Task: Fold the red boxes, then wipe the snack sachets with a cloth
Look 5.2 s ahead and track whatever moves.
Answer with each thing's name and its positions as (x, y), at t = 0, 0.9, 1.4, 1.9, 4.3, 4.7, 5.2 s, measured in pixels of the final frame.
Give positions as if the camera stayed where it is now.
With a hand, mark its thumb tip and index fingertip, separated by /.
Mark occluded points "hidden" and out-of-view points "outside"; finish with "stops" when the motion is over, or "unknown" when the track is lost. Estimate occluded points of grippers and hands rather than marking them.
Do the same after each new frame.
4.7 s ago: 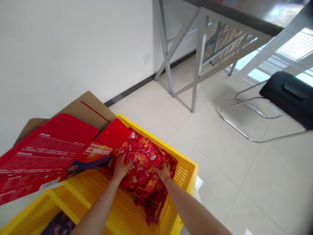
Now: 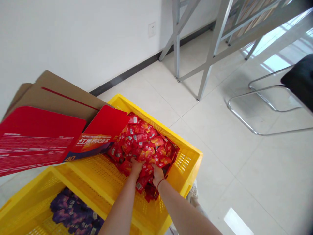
bunch of red snack sachets: (147, 171) (152, 180) (158, 168) (154, 160) hidden outside outside
left hand: (142, 157)/(139, 156) (137, 174)/(135, 170) (149, 153)/(148, 148) (153, 144)/(146, 140) unknown
right hand: (150, 159)/(150, 159) (159, 175)/(160, 174) (164, 166)/(163, 166) (159, 143)/(158, 142) unknown

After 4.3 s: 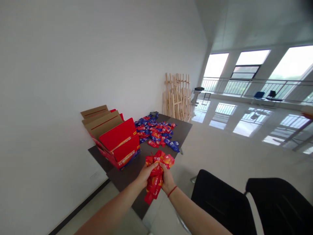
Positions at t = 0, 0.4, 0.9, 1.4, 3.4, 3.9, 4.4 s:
bunch of red snack sachets: (156, 172) (158, 146) (157, 146) (156, 145) hidden hidden hidden
left hand: (158, 163)/(156, 162) (158, 140)/(157, 142) (156, 144)/(152, 142) (152, 156)/(151, 152) unknown
right hand: (159, 162)/(157, 164) (159, 141)/(158, 143) (160, 140)/(160, 140) (160, 154)/(155, 150) unknown

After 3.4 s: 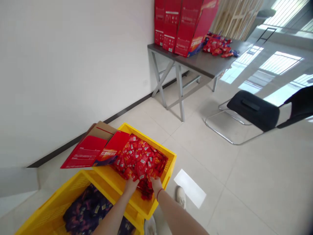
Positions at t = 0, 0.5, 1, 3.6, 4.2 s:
bunch of red snack sachets: hidden hidden (145, 167) (214, 31) hidden

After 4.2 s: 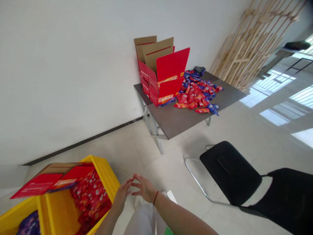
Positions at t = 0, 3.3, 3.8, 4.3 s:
left hand: (132, 181)/(134, 179) outside unknown
right hand: (137, 175)/(134, 177) outside outside outside

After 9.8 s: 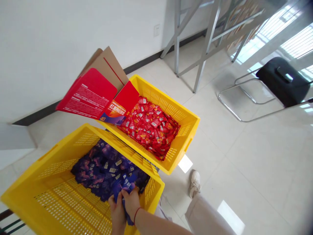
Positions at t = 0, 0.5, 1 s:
bunch of blue snack sachets: (124, 191) (83, 194) (235, 54)
right hand: (123, 191)/(125, 186) (83, 208)/(97, 182) unknown

